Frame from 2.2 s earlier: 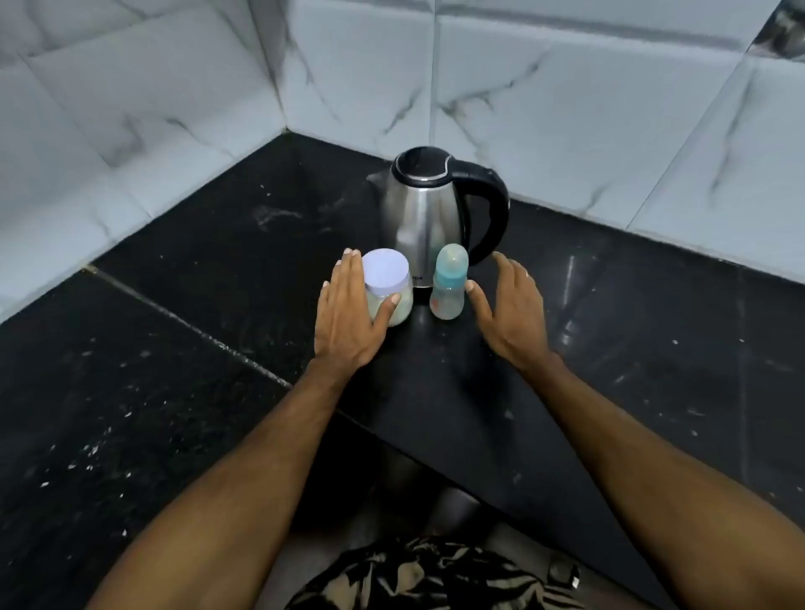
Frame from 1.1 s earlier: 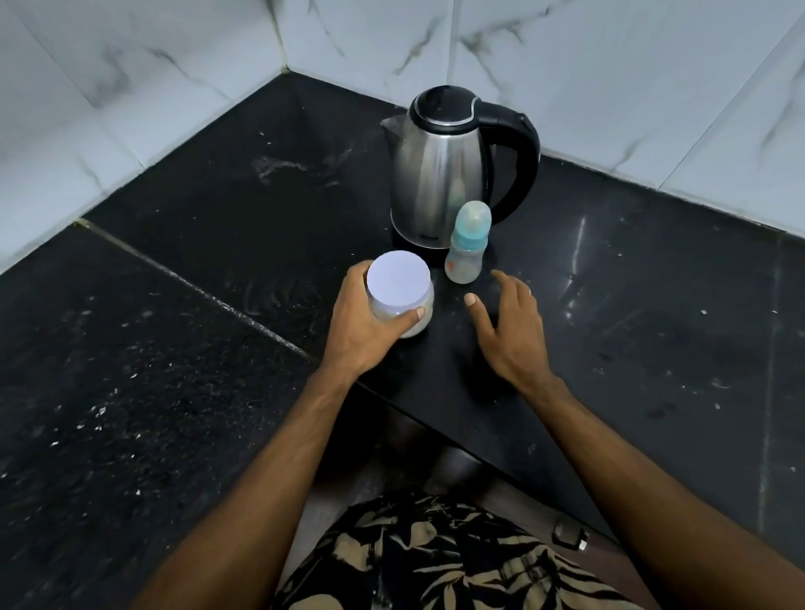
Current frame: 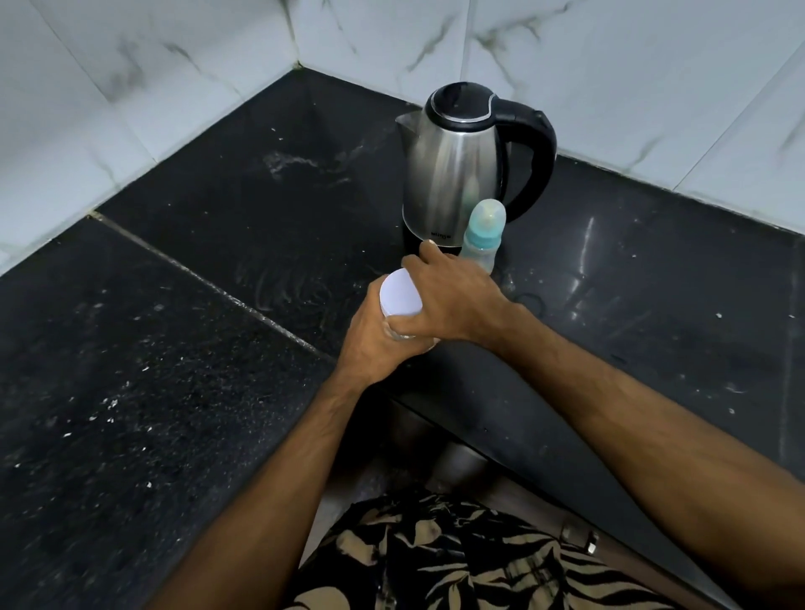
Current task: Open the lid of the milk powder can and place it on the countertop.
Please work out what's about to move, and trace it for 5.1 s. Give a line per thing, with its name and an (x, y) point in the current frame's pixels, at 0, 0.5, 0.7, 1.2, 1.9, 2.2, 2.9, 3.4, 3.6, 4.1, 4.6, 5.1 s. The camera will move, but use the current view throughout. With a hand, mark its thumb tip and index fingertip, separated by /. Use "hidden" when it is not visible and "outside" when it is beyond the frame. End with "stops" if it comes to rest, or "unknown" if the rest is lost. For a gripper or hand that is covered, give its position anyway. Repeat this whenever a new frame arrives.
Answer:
right hand: (385, 323)/(410, 279) (410, 331)/(387, 282) (392, 323)/(403, 265) (394, 325)/(404, 270) (385, 324)/(406, 262) (386, 326)/(387, 257) (392, 329)/(384, 257) (385, 327)/(398, 252) (395, 328)/(392, 264) (397, 333)/(386, 262) (388, 323)/(394, 252) (393, 320)/(404, 258)

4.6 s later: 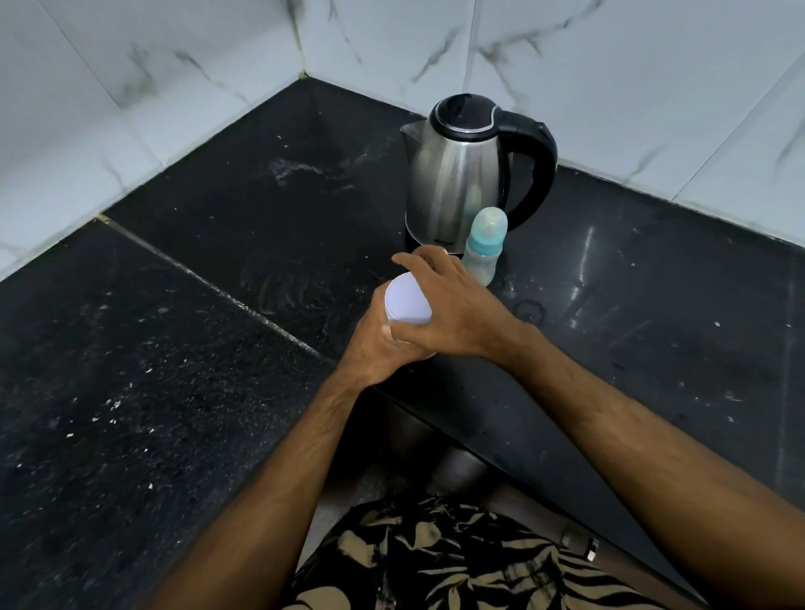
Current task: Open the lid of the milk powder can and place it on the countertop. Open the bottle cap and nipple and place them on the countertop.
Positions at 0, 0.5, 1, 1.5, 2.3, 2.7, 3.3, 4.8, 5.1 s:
clear jar of milk powder: (400, 340) (398, 336) (420, 319) (419, 317) (426, 320) stops
lavender jar lid: (409, 298) (408, 298) (474, 293) (478, 377) (476, 385) stops
translucent baby bottle: (479, 265) (479, 265) (479, 265) (479, 265) (479, 265) (487, 268) (532, 321) (531, 334) (528, 332)
clear dome bottle cap: (489, 224) (489, 224) (489, 224) (489, 224) (489, 224) (493, 222) (544, 276) (706, 277) (695, 309)
bottle nipple with teal ring: (484, 243) (484, 243) (484, 243) (484, 243) (484, 243) (491, 240) (538, 289) (536, 306) (533, 304)
left hand: (434, 349)/(403, 283) (437, 351)/(403, 280) (441, 354)/(411, 289) (440, 350)/(409, 286) (464, 267)/(429, 220) (505, 250)/(482, 211) (553, 299)/(539, 264) (549, 342)/(541, 300) (545, 343)/(536, 300)
right hand: (391, 327)/(397, 258) (395, 325)/(407, 264) (457, 312)/(481, 259) (470, 411)/(491, 374) (502, 345)/(528, 314) (537, 251)/(563, 224) (520, 288)/(540, 254) (672, 279)/(707, 261) (665, 312)/(698, 295)

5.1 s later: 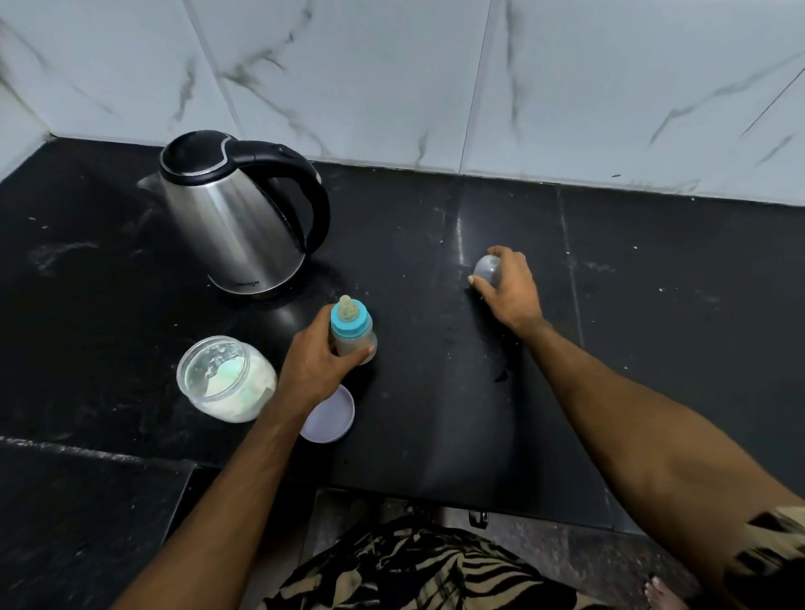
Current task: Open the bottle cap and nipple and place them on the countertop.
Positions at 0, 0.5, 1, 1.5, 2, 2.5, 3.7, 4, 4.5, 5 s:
left hand: (372, 349)/(352, 312) (372, 350)/(351, 311) (371, 347)/(352, 312) (370, 346)/(351, 310) (357, 338)/(350, 320) (353, 340)/(349, 325) (377, 350)/(364, 328) (371, 345)/(358, 317) (376, 353)/(365, 324) (375, 353)/(366, 326)
right hand: (471, 278)/(492, 253) (454, 264)/(480, 239) (326, 335)/(349, 295) (333, 335)/(350, 300) (306, 327)/(339, 284) (317, 321)/(326, 298) (333, 329)/(335, 291) (324, 329)/(361, 302) (344, 344)/(335, 315) (352, 337)/(325, 306)

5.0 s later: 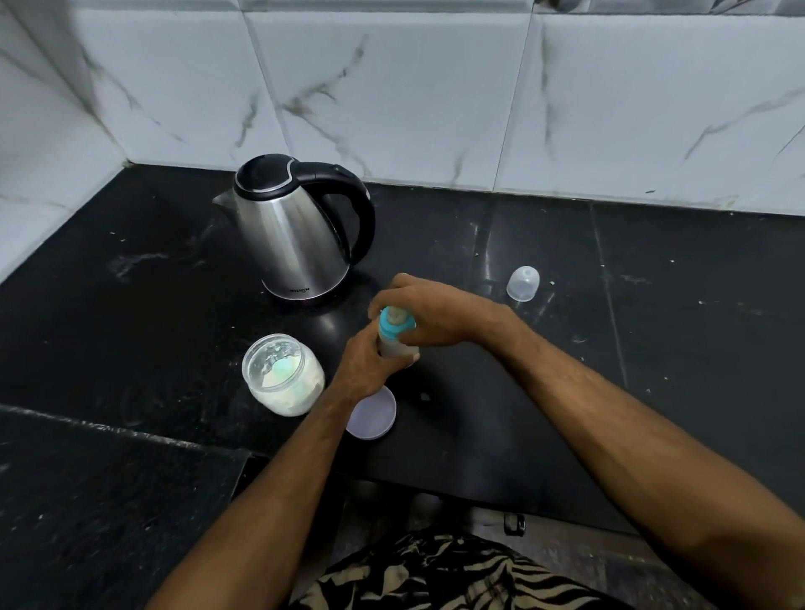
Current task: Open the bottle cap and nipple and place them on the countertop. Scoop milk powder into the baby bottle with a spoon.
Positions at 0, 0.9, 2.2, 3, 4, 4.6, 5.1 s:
translucent baby bottle: (398, 348) (392, 350) (400, 336) (401, 335) (393, 335) (375, 336) (375, 336)
bottle nipple with teal ring: (398, 322) (393, 322) (515, 322) stops
left hand: (416, 356)/(408, 330) (418, 356)/(407, 333) (416, 358)/(403, 324) (415, 358)/(402, 322) (417, 359)/(388, 315) (353, 392)/(332, 365) (294, 399)/(231, 371)
right hand: (397, 338)/(372, 309) (393, 338)/(382, 305) (510, 344)/(508, 306) (513, 350)/(507, 299) (419, 326)/(416, 293) (354, 312)/(353, 294) (291, 350)/(284, 346)

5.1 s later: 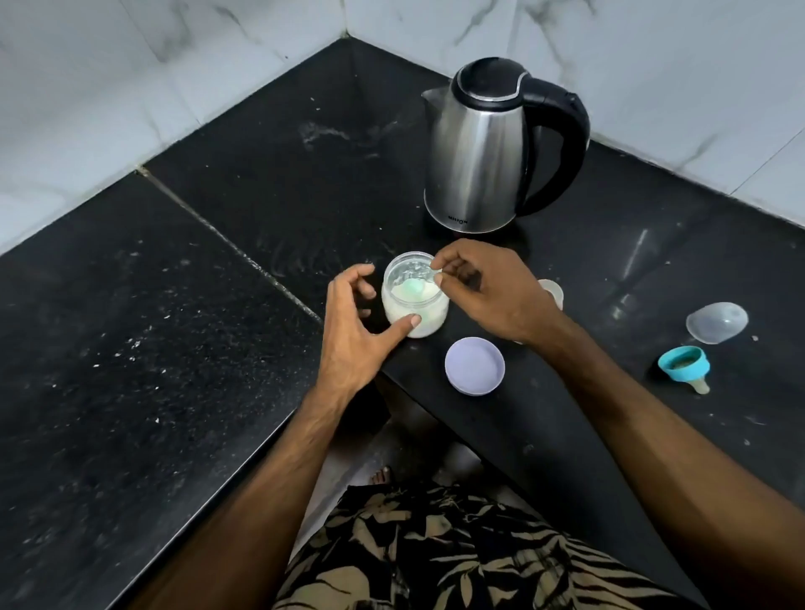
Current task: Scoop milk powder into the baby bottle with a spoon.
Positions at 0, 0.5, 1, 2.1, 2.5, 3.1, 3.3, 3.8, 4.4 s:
clear jar of milk powder: (415, 296) (410, 301) (414, 307) (405, 308) (405, 308) (417, 304) (416, 303) (417, 301) (417, 295)
mint green measuring scoop: (414, 288) (414, 288) (421, 291) (404, 303) (401, 311) (413, 289) (415, 285) (419, 287) (427, 282)
left hand: (420, 322)/(376, 270) (437, 337)/(406, 267) (442, 342)/(406, 273) (438, 337)/(406, 277) (436, 340)/(398, 277) (435, 339)/(396, 272) (436, 337)/(396, 271) (439, 335)/(398, 270) (437, 326)/(405, 264)
right hand: (439, 277)/(434, 270) (421, 303)/(434, 313) (425, 319)/(427, 337) (424, 292)/(422, 289) (413, 304)/(413, 304) (439, 287)/(441, 290) (441, 284)/(445, 286) (445, 283)/(447, 285) (454, 271)/(459, 274)

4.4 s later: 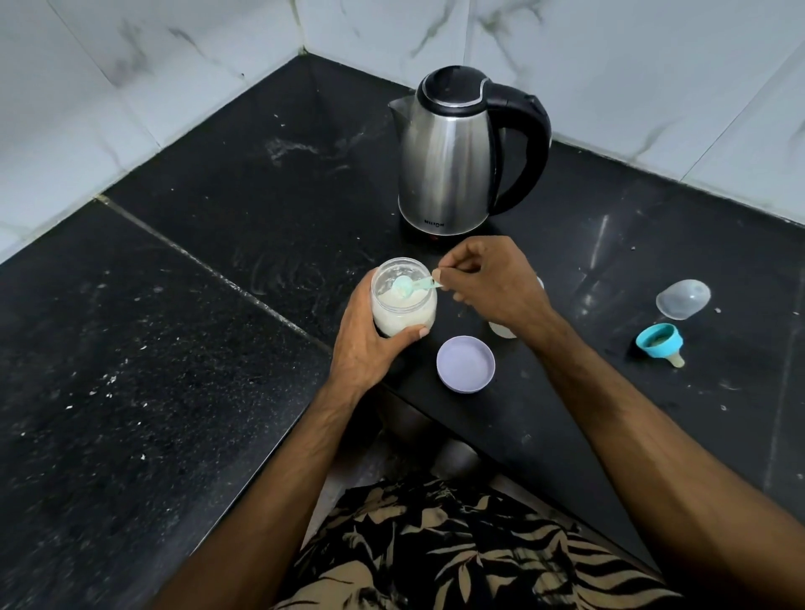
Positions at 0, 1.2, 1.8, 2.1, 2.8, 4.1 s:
mint green measuring scoop: (411, 285) (548, 262) (546, 279) (542, 285) (531, 288) (528, 287)
left hand: (426, 328)/(388, 270) (535, 315)/(492, 255) (531, 320)/(511, 282) stops
right hand: (438, 272)/(443, 275) (591, 257)/(594, 263) (585, 274)/(590, 276) (577, 278)/(578, 275) (548, 290)/(540, 281) (542, 295)/(534, 286)

